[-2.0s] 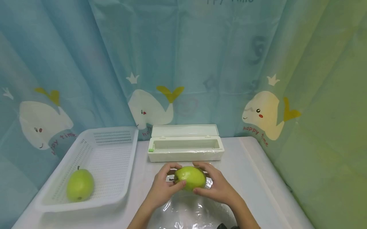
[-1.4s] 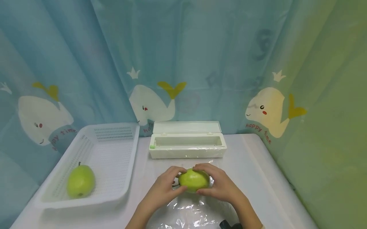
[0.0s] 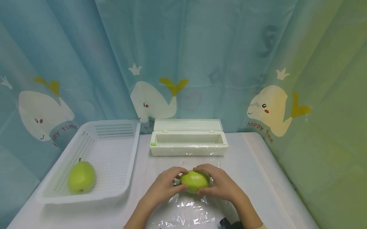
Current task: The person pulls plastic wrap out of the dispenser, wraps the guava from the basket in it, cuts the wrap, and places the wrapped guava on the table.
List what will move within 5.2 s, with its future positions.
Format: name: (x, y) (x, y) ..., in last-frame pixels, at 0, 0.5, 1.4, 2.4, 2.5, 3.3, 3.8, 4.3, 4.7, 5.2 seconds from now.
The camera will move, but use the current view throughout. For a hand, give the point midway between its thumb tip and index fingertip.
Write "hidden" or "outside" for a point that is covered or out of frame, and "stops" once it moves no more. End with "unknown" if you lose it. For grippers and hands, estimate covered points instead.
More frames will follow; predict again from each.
clear plastic wrap sheet: (190, 198) (190, 198) (190, 198) (190, 198) (190, 198) (190, 198) (190, 198) (191, 196) (190, 194) (189, 187)
left hand: (188, 181) (186, 182) (182, 178) (185, 180) (185, 180) (170, 177) (161, 225) (153, 228) (152, 222) (149, 200)
right hand: (196, 183) (194, 182) (193, 187) (193, 182) (194, 181) (213, 176) (227, 222) (230, 219) (230, 211) (227, 194)

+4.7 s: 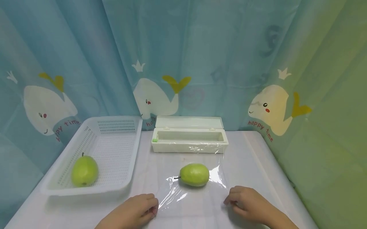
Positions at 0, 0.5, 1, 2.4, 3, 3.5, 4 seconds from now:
clear plastic wrap sheet: (192, 190) (190, 183) (189, 177) (193, 175) stops
left hand: (153, 216) (151, 195) (151, 186) (198, 170) (196, 169) stops
right hand: (229, 207) (227, 190) (221, 178) (211, 165) (205, 179) (197, 175) (195, 175)

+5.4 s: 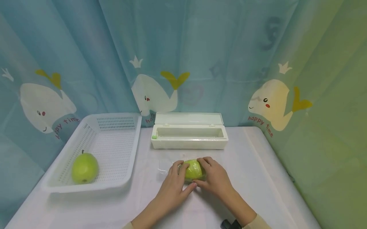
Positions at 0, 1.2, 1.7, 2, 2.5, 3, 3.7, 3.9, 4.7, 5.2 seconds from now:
green guava: (193, 170) (194, 169) (194, 166) (194, 166) (194, 163) (193, 162) (192, 159) (191, 158) (190, 156) (189, 153)
clear plastic wrap sheet: (192, 169) (194, 166) (193, 164) (193, 163) (193, 161) (192, 160) (192, 157) (191, 157) (190, 154) (189, 152)
left hand: (192, 175) (194, 160) (192, 155) (189, 154) (193, 163) (195, 165) (193, 161) (192, 160) (191, 156) (189, 153)
right hand: (195, 172) (196, 172) (196, 169) (196, 168) (198, 166) (197, 165) (196, 160) (193, 162) (193, 160) (193, 156)

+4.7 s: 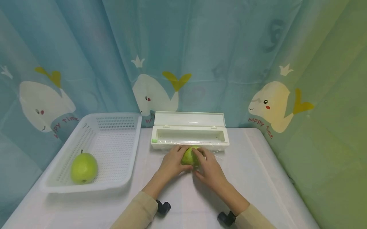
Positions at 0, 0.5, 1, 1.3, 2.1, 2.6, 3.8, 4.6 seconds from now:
left hand: (192, 157) (190, 154) (190, 153) (189, 152) (188, 155) (191, 154) (190, 153) (154, 140)
right hand: (194, 161) (193, 157) (192, 155) (191, 154) (190, 153) (194, 152) (198, 153) (194, 148)

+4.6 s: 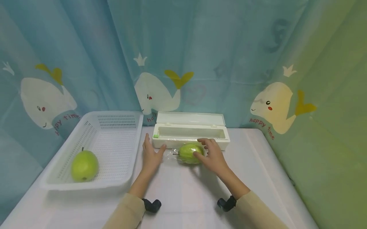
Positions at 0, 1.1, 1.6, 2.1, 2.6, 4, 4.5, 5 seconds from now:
small green slide cutter: (156, 136) (156, 136) (156, 136) (156, 136) (157, 137) (159, 137) (162, 137) (166, 137)
right hand: (195, 147) (161, 133) (153, 137) (155, 136) (158, 136) (159, 141) (162, 137) (166, 137)

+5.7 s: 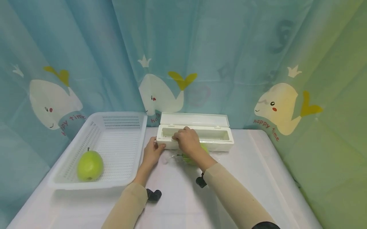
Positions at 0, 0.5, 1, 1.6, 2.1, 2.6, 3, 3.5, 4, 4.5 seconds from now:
small green slide cutter: (174, 138) (177, 138) (182, 139) (191, 139) (196, 139) (206, 139) (209, 139) (213, 139) (217, 139) (225, 139)
right hand: (174, 138) (177, 138) (181, 139) (191, 140) (195, 140) (205, 140) (208, 140) (214, 140) (218, 140) (226, 141)

